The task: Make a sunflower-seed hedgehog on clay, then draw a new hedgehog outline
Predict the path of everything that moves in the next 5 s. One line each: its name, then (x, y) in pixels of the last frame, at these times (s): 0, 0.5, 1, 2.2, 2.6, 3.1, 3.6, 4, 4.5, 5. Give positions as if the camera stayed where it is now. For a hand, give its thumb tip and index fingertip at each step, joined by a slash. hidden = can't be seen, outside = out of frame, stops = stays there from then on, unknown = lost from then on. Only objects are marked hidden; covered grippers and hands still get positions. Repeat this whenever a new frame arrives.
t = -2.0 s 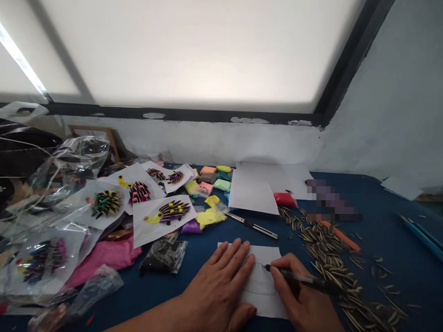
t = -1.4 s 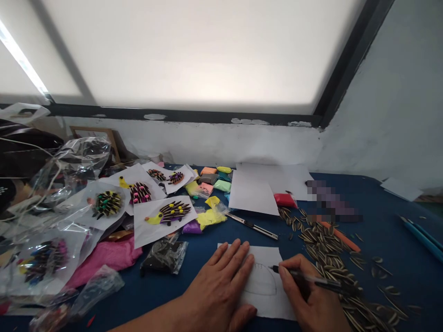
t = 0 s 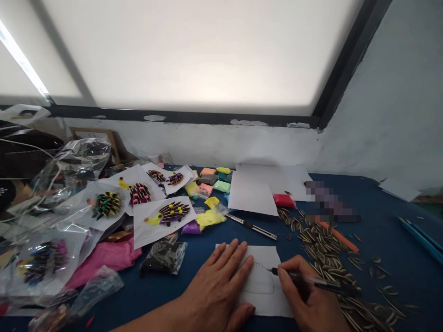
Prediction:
black gel pen: (311, 282) (306, 282) (308, 284) (310, 284) (309, 284) (324, 284) (302, 288) (295, 285) (287, 283) (288, 285)
left hand: (254, 310)/(256, 260) (251, 310)/(255, 259) (253, 311)/(255, 259) (252, 311)/(252, 257) (253, 312)/(252, 257) (251, 315)/(250, 259) (245, 312)/(252, 256) stops
right hand: (277, 267)/(277, 279) (274, 268)/(274, 280) (274, 269)/(274, 281) (276, 269)/(278, 283) (277, 270)/(279, 285) (282, 265)/(283, 280) (266, 272)/(265, 281) (262, 272)/(260, 278) (260, 272)/(257, 277) (260, 274)/(258, 281)

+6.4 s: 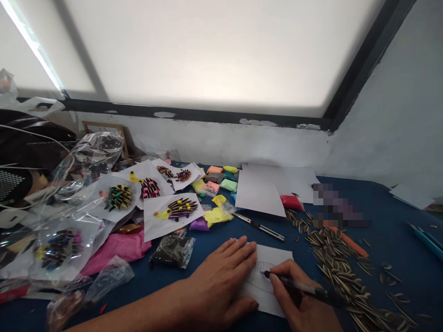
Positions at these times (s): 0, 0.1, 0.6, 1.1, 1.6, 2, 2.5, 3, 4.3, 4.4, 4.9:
black gel pen: (302, 287) (303, 287) (309, 287) (309, 287) (313, 286) (313, 286) (315, 287) (315, 286) (319, 285) (319, 286) (326, 285)
right hand: (272, 274)/(271, 284) (273, 274)/(271, 284) (274, 272)/(272, 279) (275, 272)/(274, 283) (279, 269)/(278, 281) (277, 270)/(276, 279) (281, 272)/(280, 284) (282, 270)/(280, 278) (285, 270)/(285, 281) (285, 271)/(285, 283) (289, 269)/(290, 282)

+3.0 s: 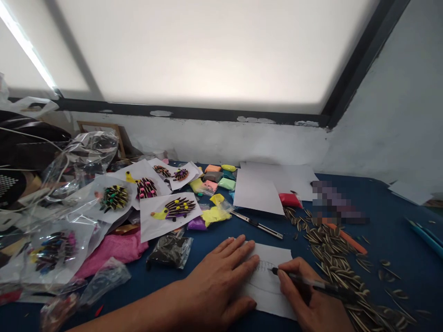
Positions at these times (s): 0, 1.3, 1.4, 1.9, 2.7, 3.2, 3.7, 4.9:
black gel pen: (314, 284) (318, 283) (318, 285) (325, 283) (322, 284) (336, 284) (307, 293) (296, 294)
right hand: (280, 269)/(279, 277) (284, 268)/(284, 280) (284, 270)/(283, 282) (288, 268)/(289, 280) (285, 271)/(285, 283) (294, 266)/(295, 280) (273, 276)/(271, 286) (269, 281)/(267, 289)

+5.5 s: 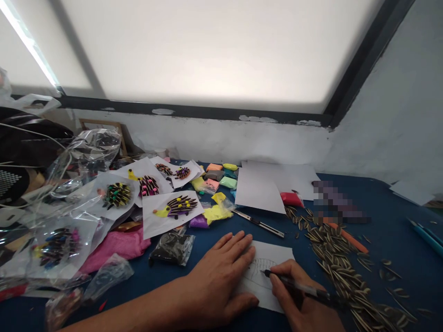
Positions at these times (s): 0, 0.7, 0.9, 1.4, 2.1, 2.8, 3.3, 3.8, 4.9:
black gel pen: (303, 289) (312, 288) (309, 288) (307, 289) (314, 288) (314, 289) (319, 289) (322, 289) hidden
small white paper with hedgehog outline: (262, 276) (263, 275) (262, 276) (262, 276) (262, 276) (262, 276) (260, 272) (258, 267) (259, 268)
left hand: (257, 306)/(256, 251) (259, 305)/(258, 251) (258, 305)/(257, 251) (258, 307)/(261, 254) (257, 306)/(261, 255) (256, 305)/(261, 254) (255, 298)/(258, 250) (250, 293)/(260, 254) (253, 293)/(264, 254)
right hand: (273, 274)/(271, 282) (277, 272)/(277, 283) (275, 274)/(274, 285) (275, 274)/(275, 286) (278, 272)/(278, 285) (279, 275)/(279, 288) (281, 273)/(281, 285) (282, 271)/(282, 282) unknown

